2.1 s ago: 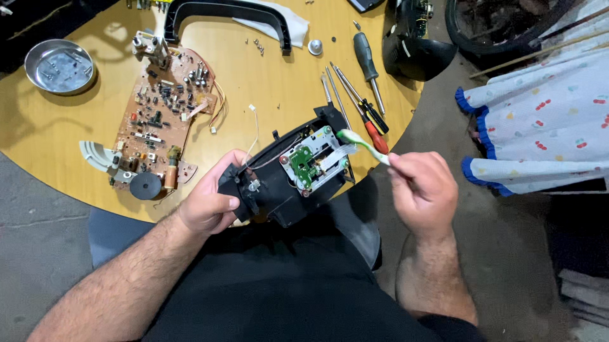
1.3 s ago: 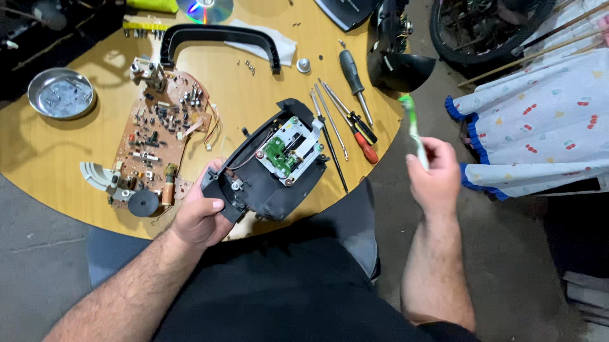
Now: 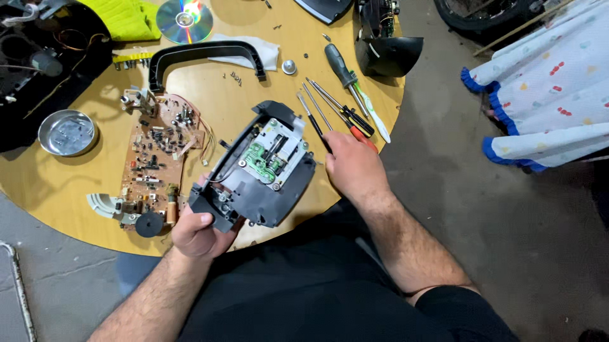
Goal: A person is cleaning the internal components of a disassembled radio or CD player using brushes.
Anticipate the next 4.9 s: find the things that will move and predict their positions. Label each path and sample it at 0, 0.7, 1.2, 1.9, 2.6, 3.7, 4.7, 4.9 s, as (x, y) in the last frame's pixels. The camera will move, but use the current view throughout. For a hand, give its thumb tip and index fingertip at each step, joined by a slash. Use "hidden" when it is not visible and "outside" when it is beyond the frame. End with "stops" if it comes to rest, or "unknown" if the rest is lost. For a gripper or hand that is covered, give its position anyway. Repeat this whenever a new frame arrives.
black plastic CD drive assembly: (255, 169) (271, 185) (277, 190) (277, 195) (271, 192) (278, 194) stops
long black paintbrush: (321, 135) (419, 147) (380, 210) (313, 209) (287, 208) (347, 166) (413, 180) (380, 170)
left hand: (214, 219)/(218, 178) (231, 230)/(234, 192) (237, 234)/(240, 199) (242, 236)/(246, 202) (240, 226)/(244, 194) (243, 234)/(249, 200) (237, 233)/(241, 200) (235, 233)/(240, 199)
right hand: (329, 155)/(325, 138) (390, 174)/(406, 157) (381, 203)/(390, 196) (299, 199)/(294, 192) (289, 195)/(282, 184) (362, 150)/(363, 146) (419, 177)/(417, 175) (364, 159)/(366, 160)

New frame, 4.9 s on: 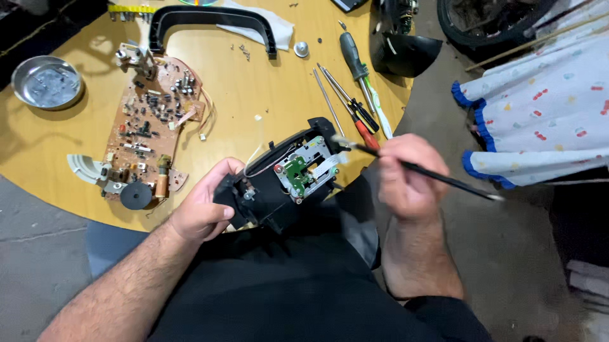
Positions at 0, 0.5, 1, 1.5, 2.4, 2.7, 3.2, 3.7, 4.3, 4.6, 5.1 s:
long black paintbrush: (414, 167) (402, 174) (401, 171) (399, 180) (404, 144) (375, 141) (375, 146) (347, 184) (355, 177) (387, 207) (387, 199)
right hand: (381, 154)/(382, 156) (370, 164)/(366, 162) (370, 163)/(364, 160) (371, 170)/(368, 168) (374, 173)/(379, 162) (339, 155)/(356, 145) (345, 153)/(357, 148) (320, 200)/(329, 203) (343, 229)/(344, 200) (370, 222)/(348, 199) (369, 208)/(349, 193)

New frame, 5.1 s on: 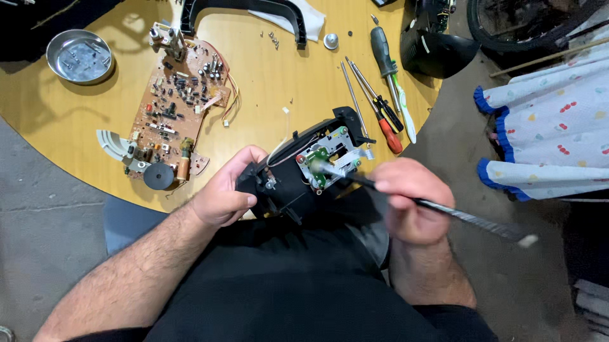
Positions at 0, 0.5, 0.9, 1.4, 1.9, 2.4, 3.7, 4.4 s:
black plastic CD drive assembly: (303, 168) (301, 171) (299, 162) (297, 162) (297, 161) (298, 161) (295, 152) (296, 151)
long black paintbrush: (414, 199) (416, 199) (349, 232) (342, 234) (358, 235) (385, 231) (425, 197) (416, 206)
left hand: (262, 203)/(265, 170) (263, 204)/(267, 171) (270, 199)/(270, 165) (273, 204)/(272, 162) (274, 205)/(272, 163) (274, 202)/(273, 161) (252, 190)/(256, 157) (253, 190)/(256, 157)
right hand: (396, 206)/(373, 190) (405, 206)/(380, 190) (323, 227)/(321, 210) (320, 227)/(317, 213) (333, 232)/(322, 214) (358, 229)/(343, 213) (401, 193)/(381, 187) (386, 200)/(369, 191)

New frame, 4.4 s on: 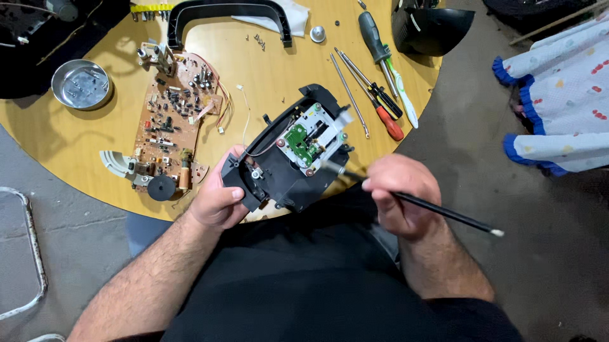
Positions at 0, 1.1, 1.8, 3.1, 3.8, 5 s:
black plastic CD drive assembly: (286, 152) (287, 153) (283, 148) (292, 163) (290, 158) (292, 167)
long black paintbrush: (407, 198) (415, 205) (412, 201) (331, 216) (302, 237) (349, 273)
left hand: (245, 196)/(249, 162) (247, 194)/(251, 160) (245, 192)/(247, 158) (229, 193)/(260, 160) (235, 194)/(262, 160) (239, 191)/(258, 160)
right hand: (374, 194)/(359, 186) (380, 204)/(371, 195) (372, 195)/(366, 190) (297, 224)/(291, 224) (268, 233)/(266, 221) (306, 282)/(301, 261)

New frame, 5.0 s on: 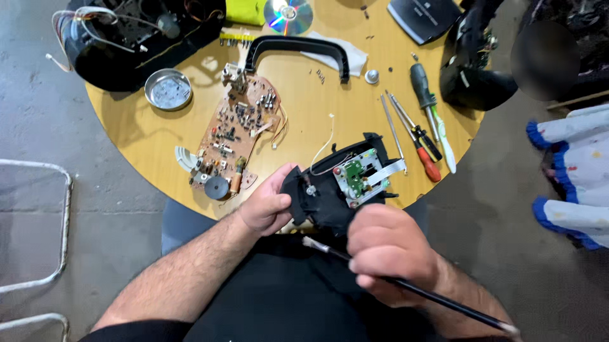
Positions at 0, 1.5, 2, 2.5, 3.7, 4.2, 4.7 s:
black plastic CD drive assembly: (339, 187) (342, 203) (340, 207) (340, 204) (340, 203) (336, 205) (341, 203)
long black paintbrush: (400, 282) (520, 231) (450, 221) (439, 211) (419, 198) (383, 206) (433, 167)
left hand: (290, 200)/(306, 176) (291, 204)/(312, 184) (294, 209)/(311, 189) (296, 209)/(311, 191) (295, 194)/(311, 182) stops
right hand: (363, 282)/(352, 267) (494, 225)/(479, 218) (411, 215)/(403, 205) (405, 197)/(395, 191) (386, 184)/(380, 181) (352, 200)/(346, 198) (395, 163)/(391, 167)

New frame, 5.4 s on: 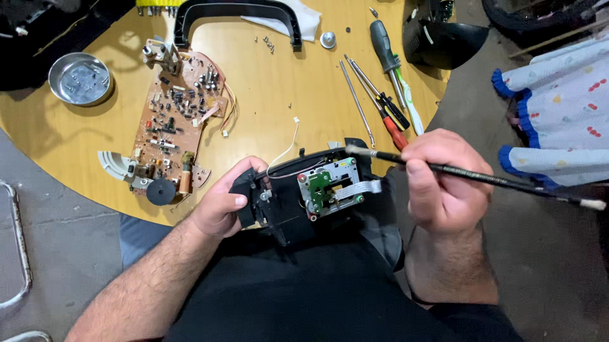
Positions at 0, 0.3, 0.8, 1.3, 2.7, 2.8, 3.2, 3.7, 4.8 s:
long black paintbrush: (464, 174) (449, 197) (510, 208) (511, 217) (435, 166) (402, 164) (378, 159) (373, 157) (400, 158)
left hand: (246, 204)/(264, 181) (250, 207)/(266, 181) (236, 197)/(258, 175) (237, 196)/(258, 177) (240, 201)/(259, 180) stops
right hand: (410, 160)/(403, 159) (395, 177)/(390, 174) (517, 219)/(505, 202) (532, 254)/(524, 226) (372, 221)/(384, 192) (352, 209)/(360, 179) (343, 195)/(351, 180) (344, 188)/(348, 173) (359, 188)/(370, 172)

